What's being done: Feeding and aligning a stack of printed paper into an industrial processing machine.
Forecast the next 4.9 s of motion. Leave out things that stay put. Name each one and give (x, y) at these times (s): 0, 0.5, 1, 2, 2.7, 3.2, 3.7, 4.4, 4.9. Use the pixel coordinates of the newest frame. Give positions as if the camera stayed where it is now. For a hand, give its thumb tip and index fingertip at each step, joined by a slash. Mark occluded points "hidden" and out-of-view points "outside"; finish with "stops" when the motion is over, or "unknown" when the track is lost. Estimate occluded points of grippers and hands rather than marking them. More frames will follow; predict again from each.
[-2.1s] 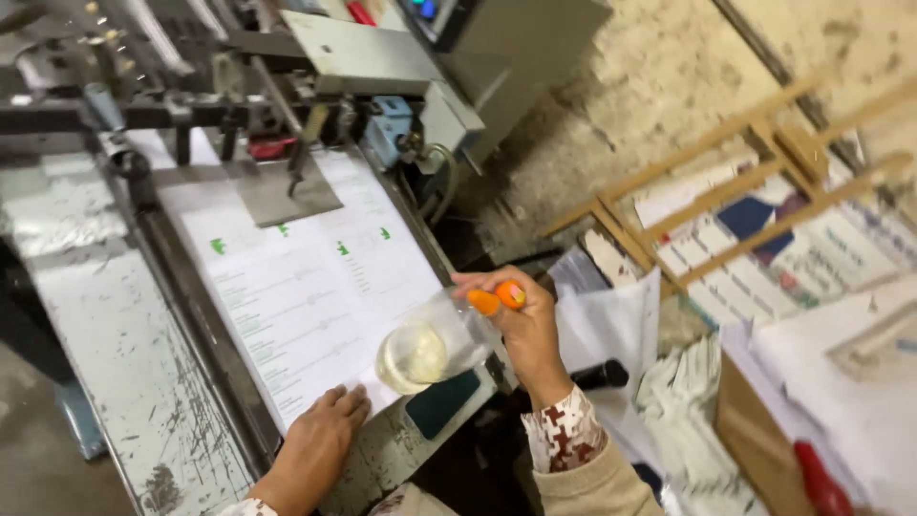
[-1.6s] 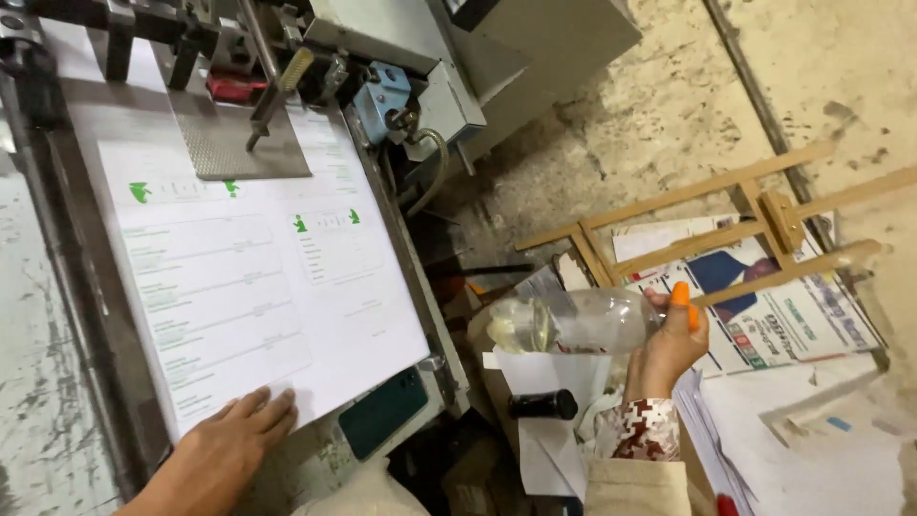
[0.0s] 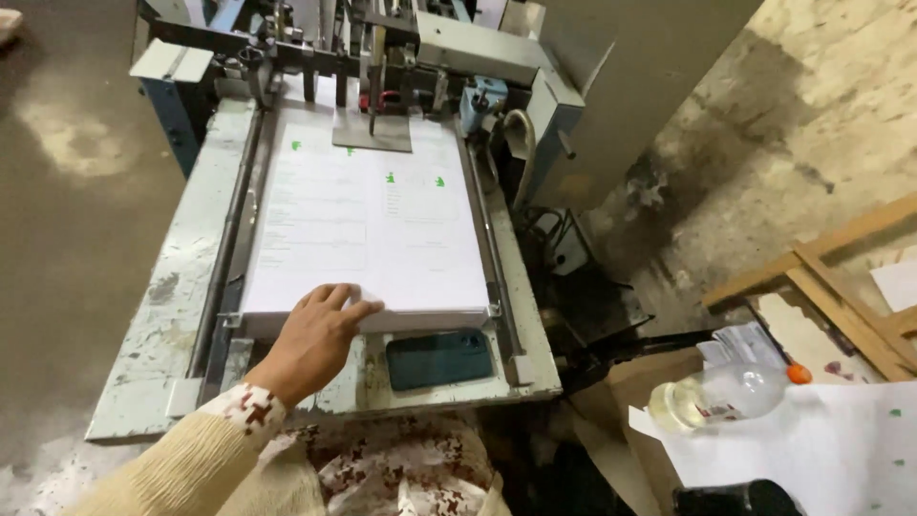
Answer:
left hand: (341, 327)/(378, 314) (388, 364)/(390, 313) (359, 357)/(385, 312) (402, 347)/(402, 301) (395, 339)/(398, 292) (401, 349)/(408, 302) (396, 340)/(401, 294) (394, 341)/(402, 293) (398, 345)/(409, 299)

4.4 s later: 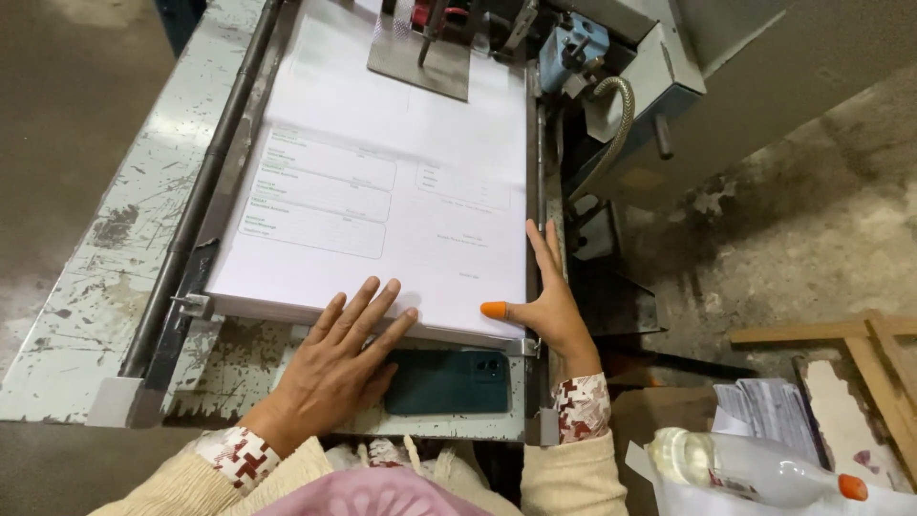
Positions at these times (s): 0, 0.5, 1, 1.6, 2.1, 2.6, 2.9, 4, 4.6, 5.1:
left hand: (392, 362)/(415, 311) (395, 367)/(422, 322) (393, 365)/(419, 317) (391, 365)/(419, 316) (395, 367)/(426, 324) stops

